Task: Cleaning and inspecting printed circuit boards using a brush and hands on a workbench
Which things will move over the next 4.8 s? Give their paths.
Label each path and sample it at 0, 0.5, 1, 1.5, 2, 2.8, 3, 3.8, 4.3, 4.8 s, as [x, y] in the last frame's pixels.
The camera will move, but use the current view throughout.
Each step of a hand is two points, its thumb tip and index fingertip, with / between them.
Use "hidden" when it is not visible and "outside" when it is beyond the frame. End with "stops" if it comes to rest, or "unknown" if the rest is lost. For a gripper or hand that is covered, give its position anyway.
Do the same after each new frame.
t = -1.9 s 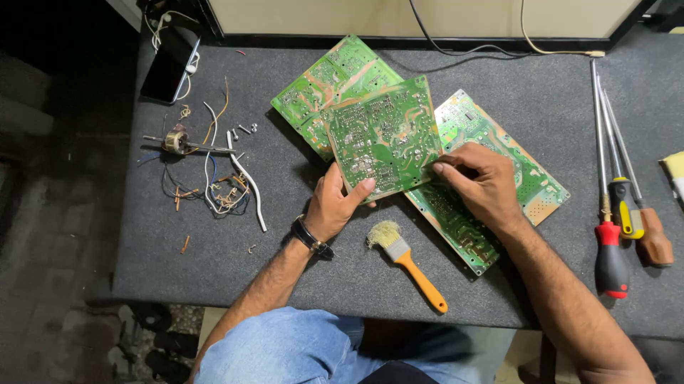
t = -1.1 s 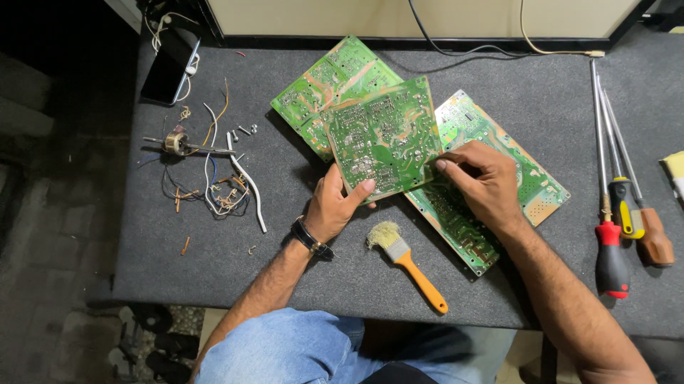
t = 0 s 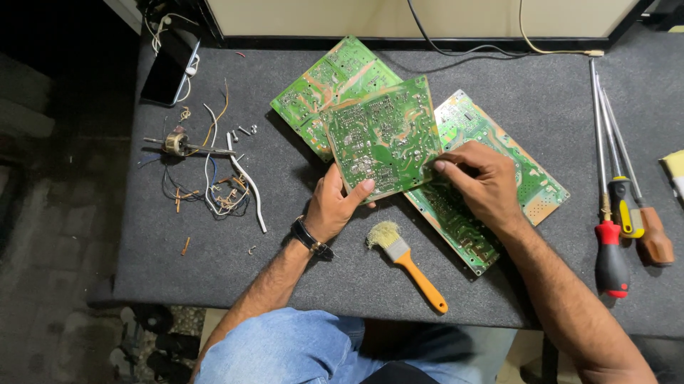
square green circuit board: [384, 139] [383, 139] [384, 139] [385, 139] [384, 140] [381, 141] [380, 144] [391, 151] stops
orange-handled paintbrush: [407, 265] [407, 265] [407, 265] [407, 265] [407, 265] [407, 265] [406, 265] [465, 209] [449, 223] [416, 261]
small flat metal blade: [435, 161] [436, 159] [436, 160] [434, 163] [436, 161] [460, 207] [462, 218] stops
right hand: [435, 162]/[435, 164] [436, 162]/[436, 162] [436, 162]/[436, 163] [433, 166]/[433, 168] [437, 164]/[438, 166] [455, 208]/[473, 224] [409, 290]/[422, 271] [471, 222]/[473, 215] [451, 243]/[456, 227] [417, 280]/[419, 260]

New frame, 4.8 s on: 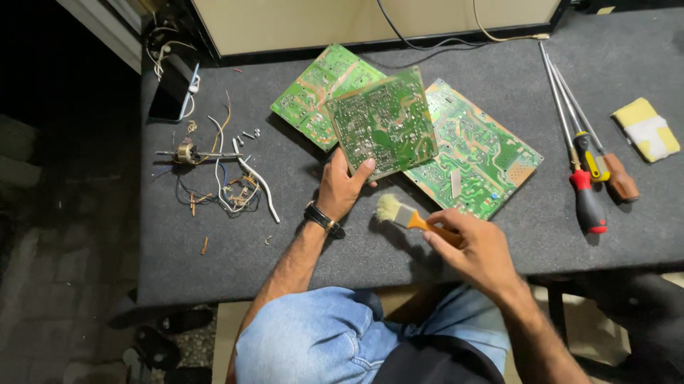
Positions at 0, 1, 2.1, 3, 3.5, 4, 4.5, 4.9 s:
orange-handled paintbrush: [421, 224] [421, 238] stops
small flat metal blade: [455, 183] [455, 183] [456, 190] [462, 193] [473, 182] [469, 181] [473, 163] [475, 164]
left hand: [374, 156]/[364, 158] [374, 152]/[363, 153] [372, 155]/[361, 155] [371, 156]/[361, 156] [372, 163]/[362, 146] [371, 163]/[360, 153] [371, 162]/[365, 145] [373, 160]/[367, 144]
right hand: [425, 236]/[424, 220] [460, 178]/[457, 165] [455, 186]/[459, 178] [463, 190]/[468, 182] [478, 182]/[479, 156] [467, 184]/[470, 168] [471, 167]/[471, 165] [469, 172]/[471, 165]

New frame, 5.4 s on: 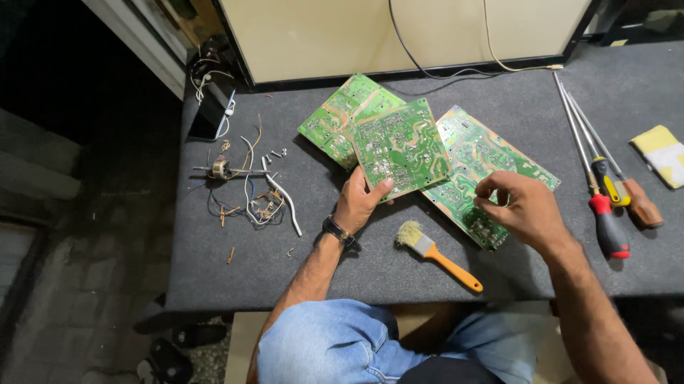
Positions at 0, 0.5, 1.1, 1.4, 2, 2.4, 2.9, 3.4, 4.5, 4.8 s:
square green circuit board: [400, 149] [398, 152] [400, 158] stops
small flat metal blade: [479, 198] [464, 209] [479, 206] [486, 196] [466, 122] [471, 123] [457, 138] [459, 138] [454, 135] [449, 139]
left hand: [391, 180]/[386, 163] [388, 176]/[381, 173] [380, 172]/[378, 167] [384, 175]/[382, 169] [368, 167]/[379, 161] [370, 176]/[365, 155] [370, 180]/[363, 158] [377, 183]/[363, 152] [373, 183]/[361, 152] [371, 182]/[362, 154]
right hand: [478, 204]/[482, 199] [465, 213]/[462, 205] [480, 211]/[481, 205] [481, 201]/[493, 194] [470, 115]/[475, 119] [472, 120]/[477, 122] [457, 142]/[461, 139] [464, 133]/[466, 135] [454, 137]/[452, 141] [452, 139]/[454, 141]

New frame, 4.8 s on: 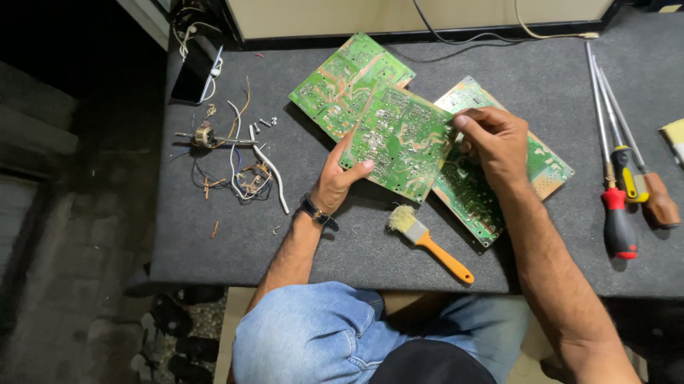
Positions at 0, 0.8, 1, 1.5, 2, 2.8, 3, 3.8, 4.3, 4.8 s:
square green circuit board: [398, 142] [390, 131] [393, 129] [423, 139] [450, 118] [457, 114] [454, 115] [445, 127] [428, 124] [412, 122]
small flat metal blade: [454, 119] [447, 126] [436, 133] [465, 117] [497, 103] [508, 102] [503, 102] [493, 108] [508, 99] [528, 105]
left hand: [364, 163]/[356, 130] [358, 163]/[349, 132] [363, 166]/[353, 131] [332, 173]/[319, 119] unknown
right hand: [457, 120]/[460, 122] [448, 128]/[445, 129] [436, 138]/[434, 140] [457, 120]/[458, 130] [492, 108]/[493, 109] [502, 103]/[499, 104] [501, 104]/[496, 104] [492, 113]/[487, 113] [504, 100]/[502, 108] [519, 106]/[517, 113]

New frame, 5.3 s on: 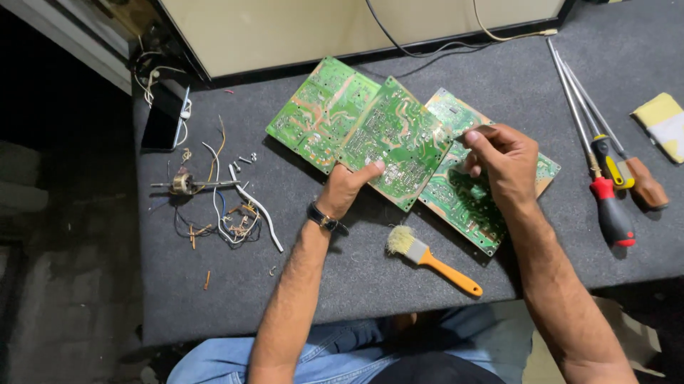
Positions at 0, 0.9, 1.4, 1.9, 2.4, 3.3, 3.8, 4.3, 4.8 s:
small flat metal blade: [466, 131] [436, 151] stops
left hand: [385, 164]/[382, 157] [378, 178]/[367, 165] [379, 177]/[371, 168] [378, 177]/[369, 169] [376, 181]/[368, 173] [376, 180]/[368, 171] [375, 179]/[369, 171] [375, 178]/[367, 166] [376, 178]/[366, 162]
right hand: [467, 134]/[469, 138] [438, 147]/[439, 145] stops

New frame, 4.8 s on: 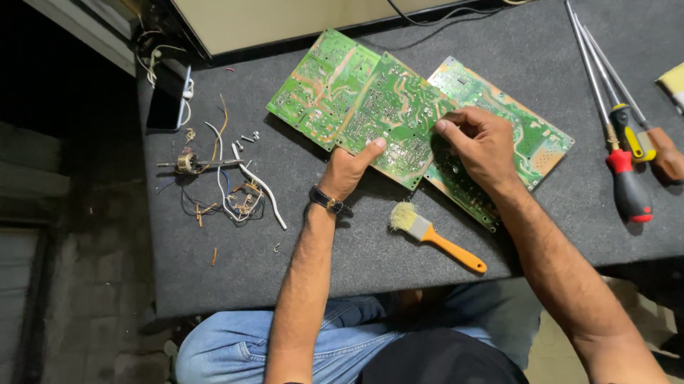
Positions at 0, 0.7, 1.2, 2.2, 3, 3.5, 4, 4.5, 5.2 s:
small flat metal blade: [440, 121] [438, 120] [439, 122] [441, 118] [447, 121] [451, 117] stops

